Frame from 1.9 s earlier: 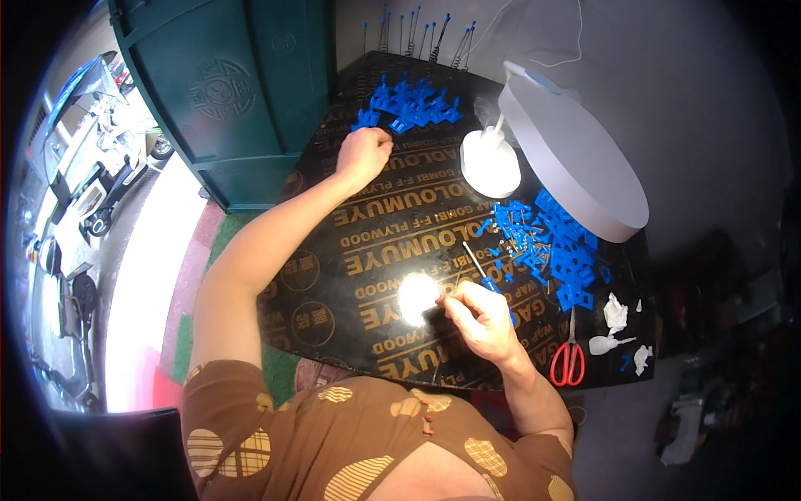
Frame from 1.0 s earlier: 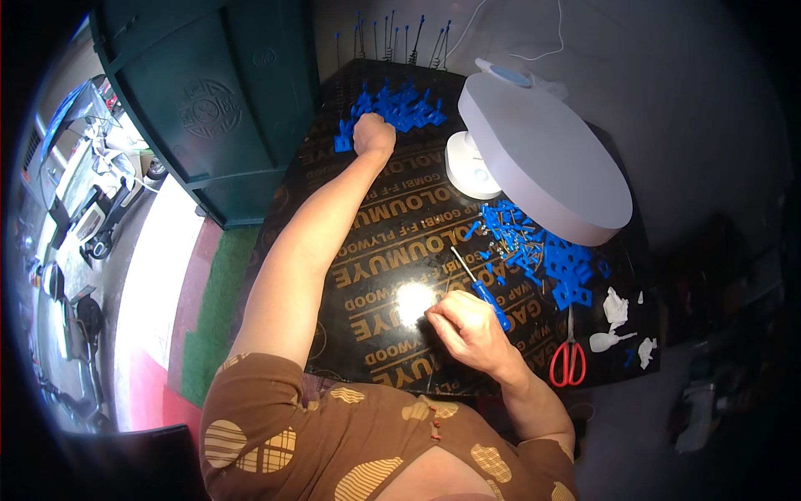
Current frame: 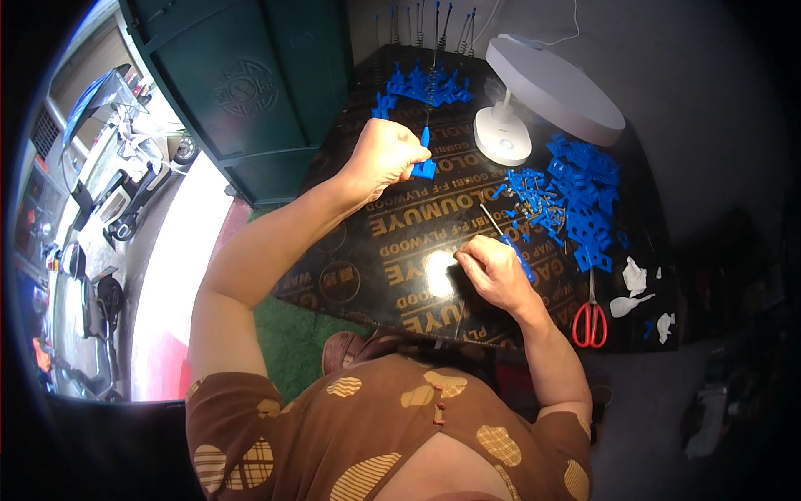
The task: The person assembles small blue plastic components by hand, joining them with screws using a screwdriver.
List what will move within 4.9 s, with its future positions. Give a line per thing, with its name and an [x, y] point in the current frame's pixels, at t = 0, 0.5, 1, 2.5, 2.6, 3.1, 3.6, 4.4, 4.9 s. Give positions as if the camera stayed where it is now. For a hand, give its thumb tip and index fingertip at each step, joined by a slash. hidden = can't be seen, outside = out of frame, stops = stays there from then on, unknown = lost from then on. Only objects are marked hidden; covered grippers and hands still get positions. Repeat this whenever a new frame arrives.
blue plastic assembly with spring: [424, 163] [414, 181] [424, 186] [422, 122] [421, 115] [414, 105] stops
left hand: [429, 152]/[422, 157] [422, 168]/[414, 174] [423, 171]/[424, 176] [419, 120]/[417, 120] [418, 115]/[414, 116] [415, 104]/[412, 101] [434, 154]/[431, 138] [424, 172]/[429, 164] [430, 178]/[435, 171]
right hand: [461, 257]/[464, 256] [463, 254]/[467, 256] [461, 255]/[466, 255] [462, 265]/[465, 261] [462, 264]/[466, 262] [462, 265]/[466, 263] [462, 259]/[470, 260] [550, 281]/[543, 282] [542, 283]/[546, 276]

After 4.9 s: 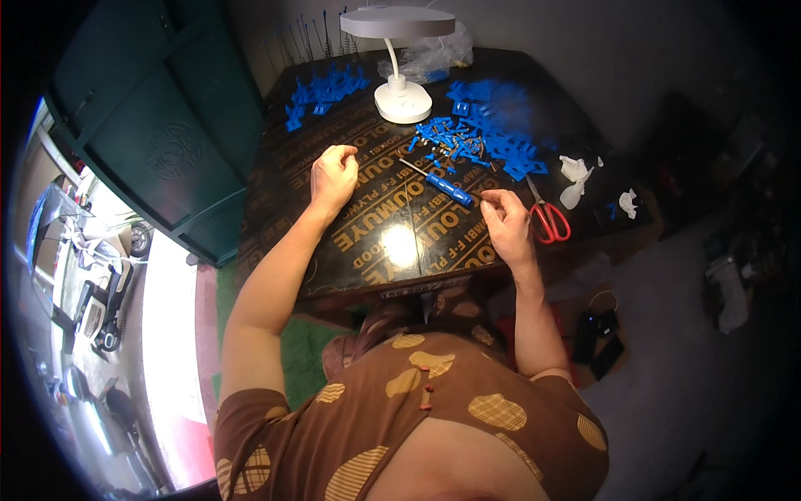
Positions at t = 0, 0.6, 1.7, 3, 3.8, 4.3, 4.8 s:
blue-handled screwdriver: [436, 180] [437, 182] [490, 202] [493, 194] stops
left hand: [350, 158]/[354, 151] [359, 160]/[363, 155] [352, 162]/[355, 156] [395, 160]/[395, 153] [477, 106]/[491, 82] [479, 109]/[487, 90] [479, 107]/[485, 93]
right hand: [484, 205]/[486, 198] [456, 202]/[463, 190] [506, 224]/[512, 219] [499, 220]/[509, 207] [495, 238]/[503, 218] [494, 242]/[500, 221] [492, 244]/[498, 225]

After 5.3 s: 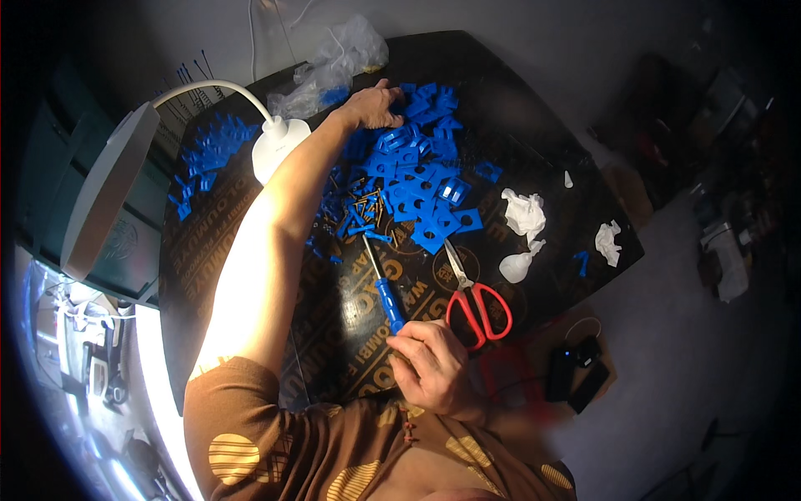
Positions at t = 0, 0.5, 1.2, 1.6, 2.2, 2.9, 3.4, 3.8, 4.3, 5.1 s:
bunch of blue slotted plastic plates: [390, 103] [390, 105] [388, 93] [364, 105] [211, 245] [212, 266] [210, 271] stops
left hand: [397, 122]/[400, 99] [398, 117]/[394, 86] [396, 103]/[382, 76] [377, 117]/[364, 100] [220, 250]/[210, 230] [212, 296]/[193, 259] [213, 298]/[202, 287] [213, 300]/[208, 299] [221, 299]/[223, 297] [267, 269]/[263, 263]
right hand: [395, 353]/[395, 339] [397, 356]/[393, 342] [396, 354]/[393, 340] [397, 348]/[397, 338] [408, 331]/[406, 325] [414, 324]/[410, 319] [417, 323]/[411, 318] [421, 324]/[415, 320] [450, 332]/[444, 328] [453, 297]/[464, 282]

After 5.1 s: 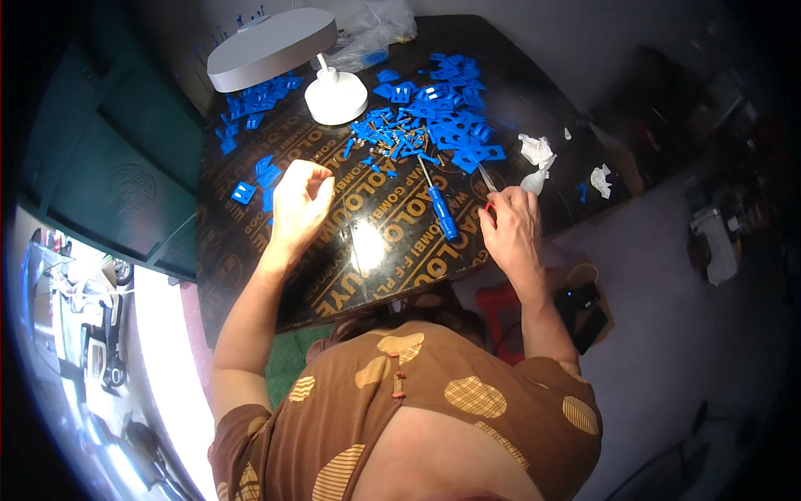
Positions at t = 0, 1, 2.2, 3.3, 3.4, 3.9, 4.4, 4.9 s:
blue plastic plate with round hole: hidden hidden hidden [359, 196] [356, 191] [350, 191] [345, 185] [336, 186]
white glue bottle: [533, 182] [533, 182] [533, 182] [533, 182] [533, 182] [534, 183] [506, 192] [413, 203]
left hand: [329, 181]/[325, 176] [332, 198]/[332, 194] [342, 202]/[342, 202] [360, 212]/[356, 189] [355, 208]/[354, 187] [341, 195]/[354, 190] [328, 187]/[355, 185] [319, 187]/[355, 180]
right hand: [484, 211]/[493, 198] [498, 215]/[509, 201] [477, 157]/[481, 158] [392, 206]/[396, 202] [435, 206]/[436, 200] [534, 188]/[546, 176] [498, 199]/[500, 183] [410, 213]/[409, 200]

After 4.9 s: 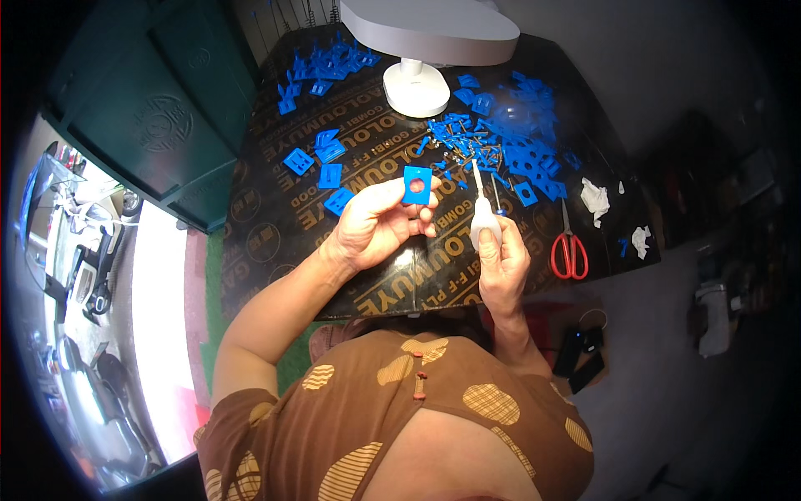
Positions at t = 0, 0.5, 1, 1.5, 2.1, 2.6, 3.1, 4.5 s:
blue plastic plate with round hole: [417, 185] [421, 188] [421, 191] [427, 198] [430, 202] stops
white glue bottle: [484, 223] [481, 220] [493, 234] stops
left hand: [400, 181]/[435, 184] [404, 185]/[438, 186] [403, 187]/[439, 191] [408, 191]/[440, 199] [412, 194]/[445, 203] unknown
right hand: [481, 232]/[481, 219] [483, 226]/[479, 217] [485, 237]/[495, 228] stops

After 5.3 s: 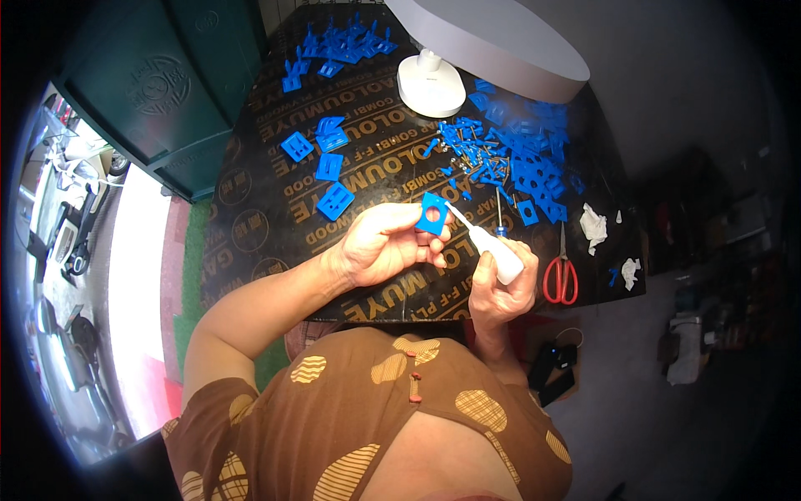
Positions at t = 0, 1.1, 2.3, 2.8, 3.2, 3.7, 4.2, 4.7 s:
white glue bottle: [496, 253] [509, 236] [490, 238] [505, 234] [504, 236] [499, 250] [498, 252] [518, 247]
right hand: [481, 250]/[502, 243] [510, 240]/[506, 231] [482, 240]/[490, 231] [512, 237]/[504, 228] [508, 237]/[500, 230] [503, 250]/[499, 241] [500, 252]/[500, 244] [525, 250]/[515, 242]

